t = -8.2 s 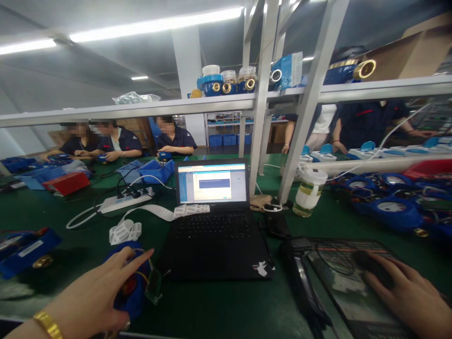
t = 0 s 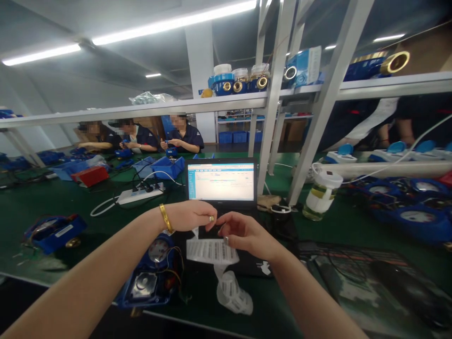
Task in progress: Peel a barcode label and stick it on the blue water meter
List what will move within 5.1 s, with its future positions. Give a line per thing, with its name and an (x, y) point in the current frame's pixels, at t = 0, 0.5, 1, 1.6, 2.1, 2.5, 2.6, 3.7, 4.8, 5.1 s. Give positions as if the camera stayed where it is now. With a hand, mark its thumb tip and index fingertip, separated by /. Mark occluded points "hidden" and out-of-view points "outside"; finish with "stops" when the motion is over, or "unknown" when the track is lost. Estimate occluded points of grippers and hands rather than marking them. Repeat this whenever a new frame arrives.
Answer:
long strip of barcode labels: (213, 252) (206, 261) (204, 256) (211, 238) (213, 239) (224, 239) (227, 240) (210, 243) (211, 230) (213, 226)
left hand: (214, 222)/(208, 232) (197, 264)/(196, 275) (205, 274)/(207, 265) (194, 233)/(188, 214) (197, 234)/(193, 217) (210, 261)/(214, 252) (208, 259)/(211, 250) (209, 232)/(210, 224) (201, 217)/(202, 206) (191, 213)/(190, 201)
right hand: (223, 242)/(217, 226) (222, 259)/(206, 246) (218, 256)/(211, 242) (240, 244)/(231, 230) (236, 239)/(229, 228) (233, 224)/(230, 227) (234, 224)/(231, 227) (223, 232)/(220, 221) (217, 220)/(217, 214) (231, 226)/(227, 220)

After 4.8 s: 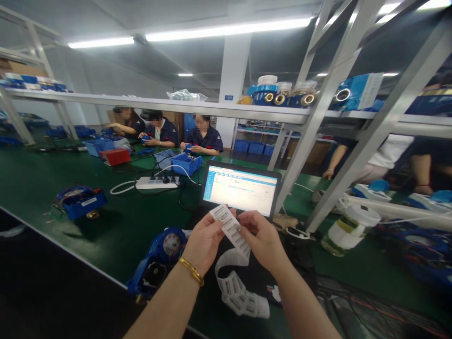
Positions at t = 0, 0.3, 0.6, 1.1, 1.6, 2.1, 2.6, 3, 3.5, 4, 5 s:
long strip of barcode labels: (233, 235) (234, 232) (235, 226) (233, 238) (245, 241) (248, 235) (239, 236) (235, 237) (239, 247) (238, 252) (235, 275)
left hand: (225, 220)/(227, 209) (214, 213)/(215, 201) (207, 204)/(205, 191) (237, 234)/(237, 222) (219, 231)/(226, 230) (218, 215)/(213, 198) (216, 215)/(220, 222) (220, 233)/(215, 222) (239, 234)/(233, 220) (238, 232)/(236, 242) (196, 228)/(184, 213)
right hand: (241, 227)/(240, 221) (253, 237)/(249, 229) (259, 239)/(254, 234) (237, 220)/(237, 214) (254, 225)/(253, 214) (276, 237)/(263, 220) (272, 237)/(258, 223) (255, 235)/(246, 222) (253, 237)/(251, 223) (255, 239)/(247, 234) (259, 278)/(261, 281)

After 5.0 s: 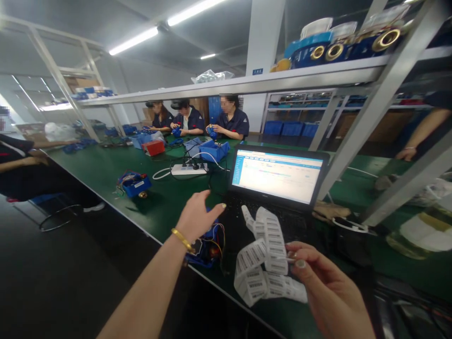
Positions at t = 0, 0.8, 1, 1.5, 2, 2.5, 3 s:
blue water meter: (208, 246) (195, 229) (193, 227) stops
long strip of barcode labels: (267, 254) (272, 244) stops
single white barcode label: (291, 260) (203, 245) (197, 236) (194, 228) stops
left hand: (226, 208)/(213, 194) (184, 216)/(190, 220) (184, 214)/(191, 220) (183, 211)/(191, 217) stops
right hand: (295, 260)/(297, 264) (211, 241)/(211, 245) (207, 231)/(206, 235) (204, 224)/(201, 226) (205, 223)/(203, 225) (203, 226)/(201, 227) (204, 222)/(202, 225)

